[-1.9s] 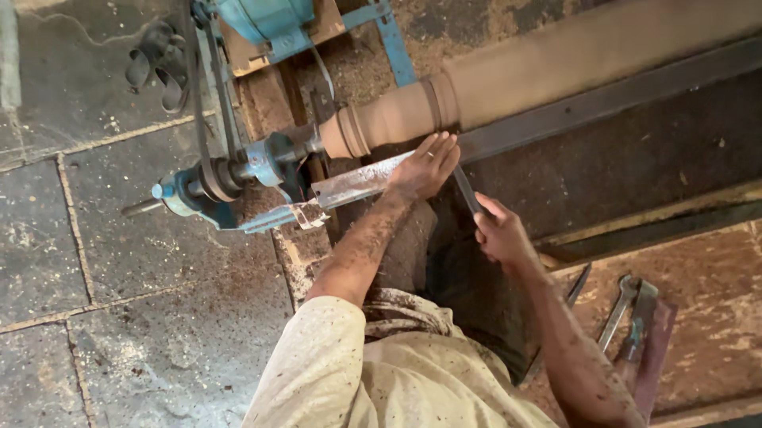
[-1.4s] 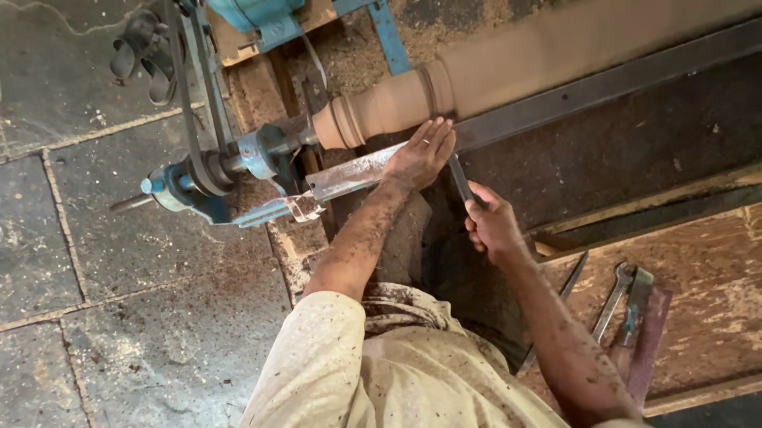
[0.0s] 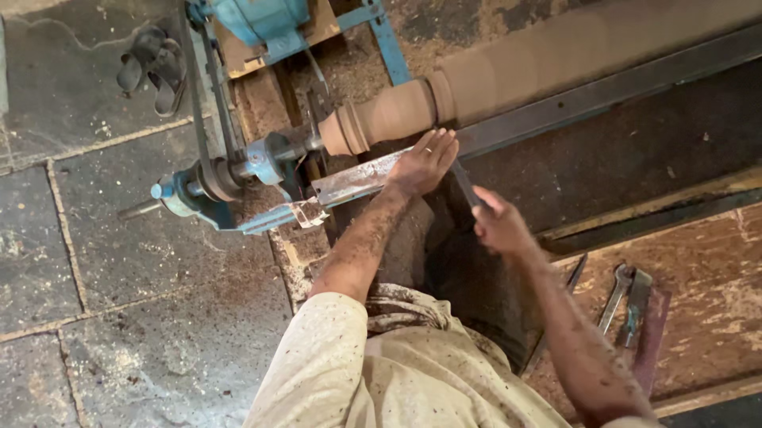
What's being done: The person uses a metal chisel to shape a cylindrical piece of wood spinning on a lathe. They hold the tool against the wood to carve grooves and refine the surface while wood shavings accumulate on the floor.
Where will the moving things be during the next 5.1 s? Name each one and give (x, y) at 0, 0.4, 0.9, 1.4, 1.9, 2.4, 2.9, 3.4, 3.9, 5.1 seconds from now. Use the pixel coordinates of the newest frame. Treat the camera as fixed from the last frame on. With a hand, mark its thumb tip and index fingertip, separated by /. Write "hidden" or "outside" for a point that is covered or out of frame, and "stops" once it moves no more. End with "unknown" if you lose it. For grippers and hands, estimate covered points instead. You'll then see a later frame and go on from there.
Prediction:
right hand: (474, 208)/(471, 187) (482, 205)/(477, 188) (487, 204)/(479, 187) (476, 208)/(472, 191) (471, 210)/(467, 192) (468, 205)/(466, 189) (463, 203)/(459, 187) (460, 202)/(458, 185) (458, 198)/(458, 181) (472, 211)/(476, 192)

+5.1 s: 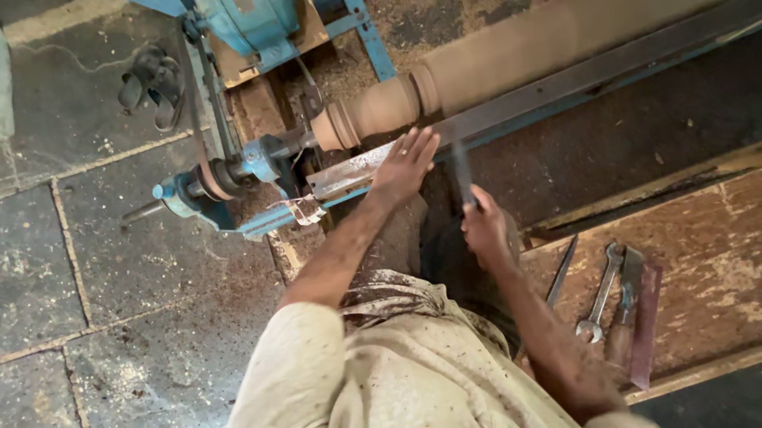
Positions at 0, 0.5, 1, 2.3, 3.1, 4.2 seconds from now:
narrow flat steel chisel: (464, 184) (475, 202) (457, 199) (457, 188) (441, 195) (446, 189)
left hand: (431, 162)/(432, 133) (435, 205)/(433, 199) (430, 181)/(451, 155) (428, 171)/(437, 151) (425, 167)/(433, 144) (433, 164)/(434, 142)
right hand: (465, 203)/(468, 185) (458, 207)/(451, 197) (460, 219)/(458, 205) (469, 208)/(463, 188) (444, 211)/(444, 193) (450, 207)/(449, 189)

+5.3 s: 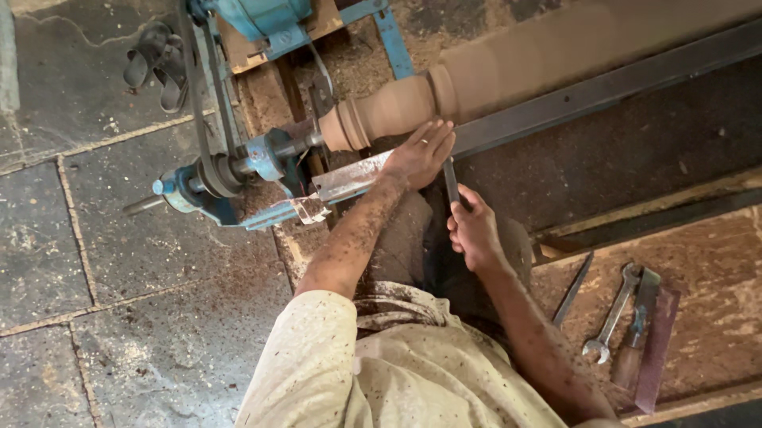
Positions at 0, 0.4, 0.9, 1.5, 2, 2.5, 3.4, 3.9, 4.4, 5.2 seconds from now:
narrow flat steel chisel: (452, 190) (469, 187) (457, 189) (457, 187) (477, 193) (424, 194) (444, 189) (440, 189) (435, 191) (431, 190)
left hand: (440, 160)/(449, 134) (443, 161)/(447, 138) (439, 158)/(448, 134) (448, 158)/(452, 129) (423, 201)/(421, 168) (414, 196)/(415, 193) (447, 171)/(454, 147) stops
right hand: (453, 206)/(452, 190) (482, 206)/(476, 188) (460, 207)/(458, 190) (460, 204)/(460, 186) (472, 211)/(479, 193) (432, 232)/(458, 210) (432, 211)/(443, 192) (427, 213)/(441, 192) (422, 216)/(441, 196) (419, 214)/(437, 190)

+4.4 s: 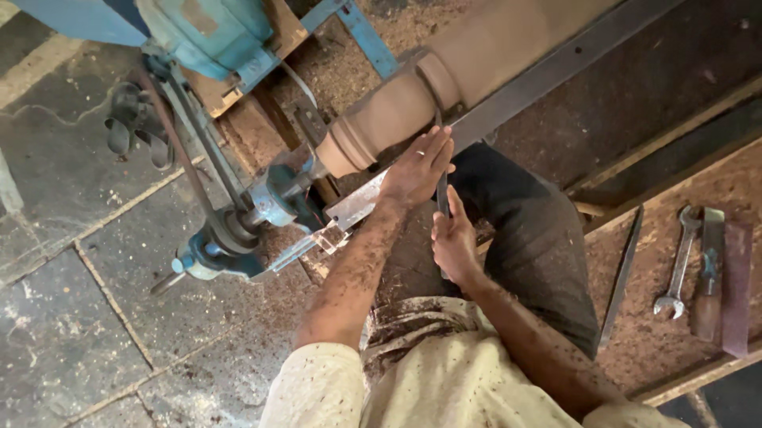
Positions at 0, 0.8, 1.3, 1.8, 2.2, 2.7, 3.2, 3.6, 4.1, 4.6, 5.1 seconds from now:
narrow flat steel chisel: (442, 194) (437, 195) (434, 199) (438, 197) (451, 205) (621, 303) (618, 317) stops
wide blue chisel with wooden handle: (710, 267) (710, 267) (710, 267) (710, 267) (710, 267) (710, 267) (699, 272) (649, 243) (466, 174) (465, 165) (464, 163)
left hand: (453, 168)/(448, 139) (450, 170)/(444, 139) (448, 168)/(443, 143) (448, 167)/(446, 139) (434, 168)/(447, 138) (437, 203)/(432, 170) (436, 227)/(431, 196) (409, 217)/(396, 195) (437, 175)/(456, 146) (438, 168)/(457, 137) (438, 168)/(456, 137)
right hand: (436, 218)/(451, 191) (432, 219)/(445, 187) (428, 220)/(444, 190) (431, 217)/(442, 189) (448, 218)/(457, 190) (604, 332)/(621, 312) (667, 299)/(688, 287) (613, 281)/(623, 268) (462, 215)/(467, 191) (462, 207)/(472, 180) (461, 208)/(472, 179)

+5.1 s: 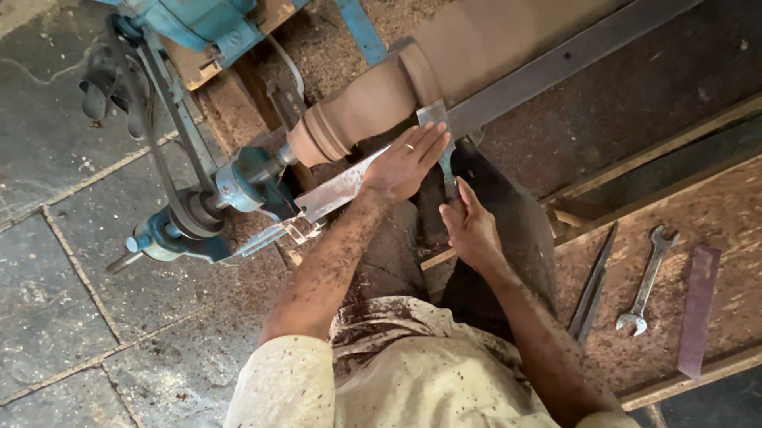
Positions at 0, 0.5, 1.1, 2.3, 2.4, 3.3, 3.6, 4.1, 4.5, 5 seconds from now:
wide blue chisel with wooden handle: (446, 164) (446, 166) (444, 167) (442, 167) (441, 167) (447, 173) (447, 176) (469, 163) (475, 149) (468, 153)
right hand: (442, 207)/(457, 179) (442, 208)/(456, 177) (441, 210)/(459, 173) (435, 210)/(455, 173) (435, 210)/(454, 173) (440, 210)/(457, 173) (439, 211)/(454, 174) (486, 203)/(483, 163) (500, 185)/(493, 153) (494, 194)/(489, 156)

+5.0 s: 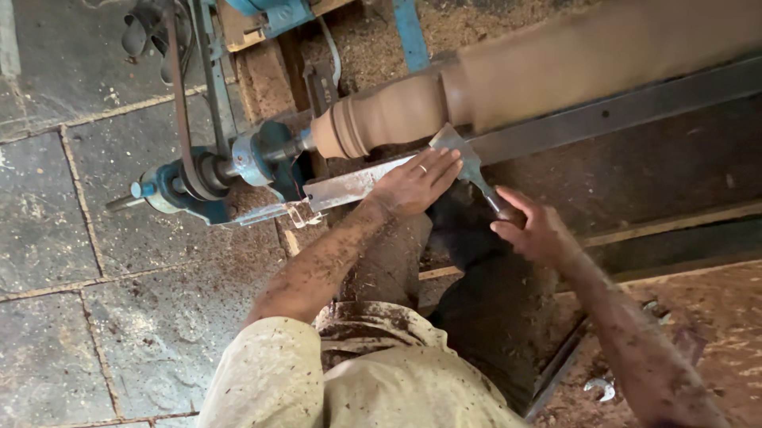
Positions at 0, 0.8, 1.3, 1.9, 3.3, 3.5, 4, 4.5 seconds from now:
narrow flat steel chisel: (552, 380) (552, 380) (552, 380) (552, 380) (552, 380) (552, 380) (552, 380) (573, 371)
wide blue chisel with wooden handle: (480, 182) (457, 193) (443, 199) (461, 190) (510, 206) (632, 319) (631, 345) (631, 345)
left hand: (435, 188)/(455, 162) (435, 186)/(447, 162) (443, 183)/(444, 161) (434, 186)/(448, 162) (412, 195)/(441, 176) (383, 229)/(386, 212) (378, 221)/(374, 213) (397, 207)/(410, 189)
right hand: (496, 226)/(500, 187) (452, 247)/(472, 208) (427, 253)/(456, 215) (460, 243)/(474, 205) (521, 263)/(540, 231) (608, 351)/(617, 335) (564, 356)/(580, 359) (555, 363)/(551, 360)

